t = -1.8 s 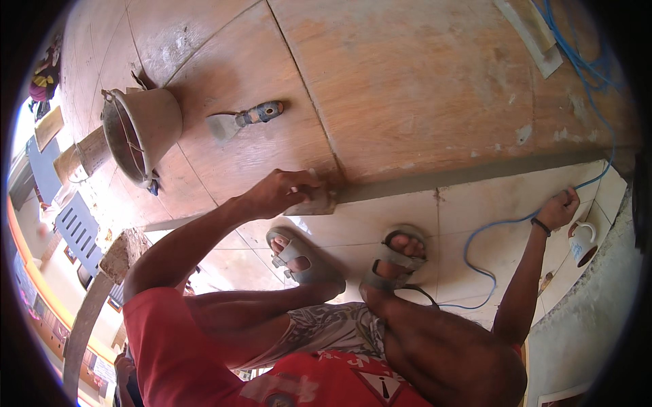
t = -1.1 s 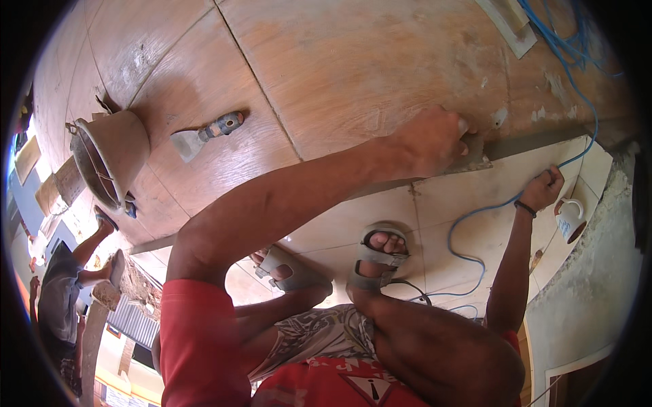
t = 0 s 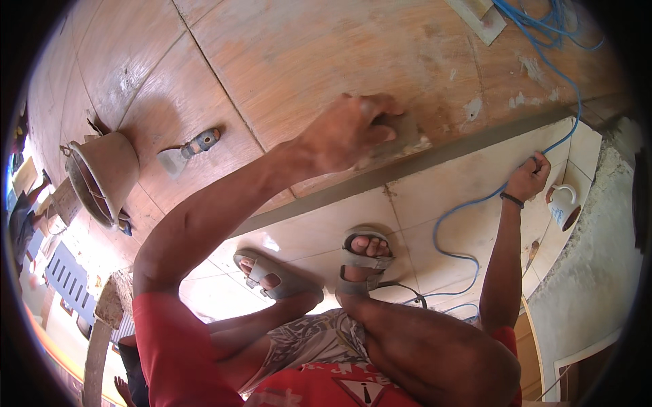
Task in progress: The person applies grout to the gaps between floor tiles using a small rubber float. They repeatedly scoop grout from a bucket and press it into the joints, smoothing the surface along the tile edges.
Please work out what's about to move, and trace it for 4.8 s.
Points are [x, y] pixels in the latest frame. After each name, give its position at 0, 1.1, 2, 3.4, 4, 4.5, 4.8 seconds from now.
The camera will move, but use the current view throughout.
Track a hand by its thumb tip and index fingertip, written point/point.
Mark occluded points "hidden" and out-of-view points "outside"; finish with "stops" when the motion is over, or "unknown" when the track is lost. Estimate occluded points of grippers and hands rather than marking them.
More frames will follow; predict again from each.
small cement-covered hand float: [397, 140] [295, 183] [482, 141] [223, 211] [224, 211] [211, 224] [237, 225]
left hand: [387, 135]/[391, 114] [284, 183]/[291, 159] [483, 134]/[483, 118] [214, 232]/[206, 189] [210, 253]/[188, 211] [245, 314]/[224, 291] [248, 309]/[230, 286]
right hand: [533, 161]/[535, 153] [532, 163]/[534, 156] [531, 161]/[532, 154] [244, 166]/[213, 226] [208, 197]/[211, 186] [209, 221]/[205, 214] [236, 222]/[230, 213]

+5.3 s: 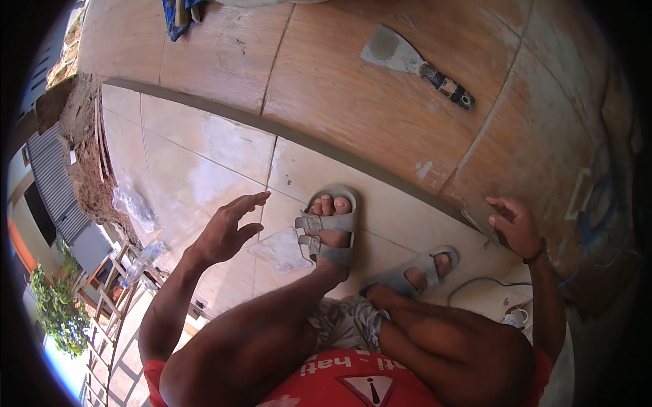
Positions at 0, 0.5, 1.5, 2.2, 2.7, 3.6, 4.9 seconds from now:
small cement-covered hand float: [483, 221] [398, 173] [483, 214] [554, 270] [541, 259] [541, 274] [521, 135]
left hand: [261, 230]/[269, 193] [261, 234]/[271, 199] [275, 218]/[295, 182] [280, 208]/[303, 173] [284, 206]/[304, 173] [285, 197]/[308, 166] [280, 204]/[300, 175]
right hand: [489, 220]/[483, 201] [398, 171]/[389, 154] [479, 213]/[471, 198] [559, 270]/[558, 259] [538, 264]/[546, 257] [540, 280]/[546, 269] [531, 193]/[530, 194]

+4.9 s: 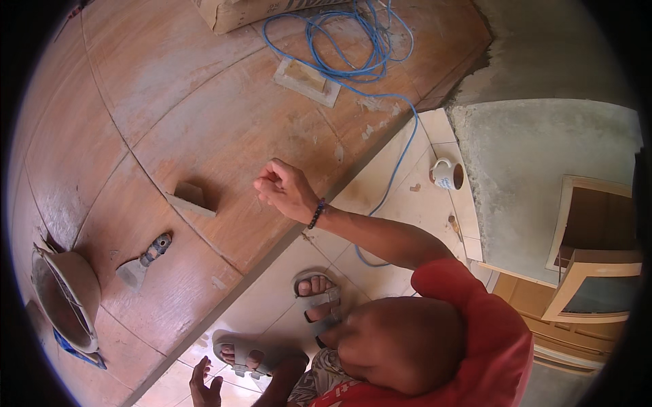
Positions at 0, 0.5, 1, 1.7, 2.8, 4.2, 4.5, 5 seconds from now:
white coffee mug: [448, 175] [448, 175] [452, 183] [436, 201] hidden hidden hidden hidden
left hand: [221, 379]/[207, 358] [207, 355]/[198, 330] [209, 353]/[199, 328] [208, 400]/[191, 381] outside unknown
right hand: [264, 181]/[269, 178] [434, 166]/[432, 164] [446, 183]/[436, 181] [442, 223]/[430, 230] unknown

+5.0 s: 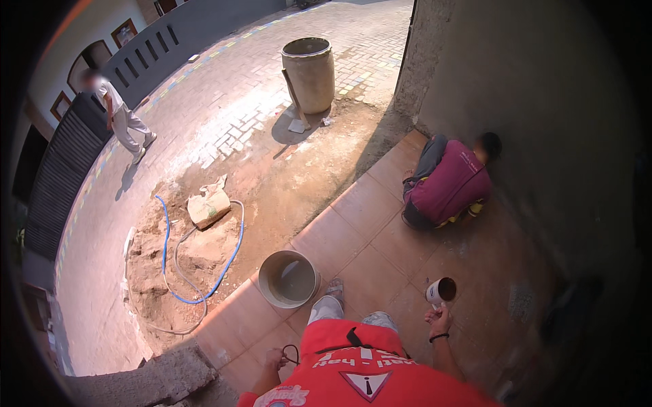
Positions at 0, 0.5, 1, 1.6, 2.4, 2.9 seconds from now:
white coffee mug: [441, 291] [424, 212] [415, 126] [398, 105] [396, 48] [420, 53]
left hand: [281, 347]/[283, 349] [270, 203]/[269, 204] [292, 200]/[293, 204] [332, 51]/[333, 52] [352, 34]/[352, 36] [376, 37]/[374, 38]
right hand: [444, 305]/[438, 310] [428, 223]/[423, 227] [419, 133]/[415, 137] [399, 108]/[396, 112] [396, 50]/[393, 51] [419, 53]/[416, 54]

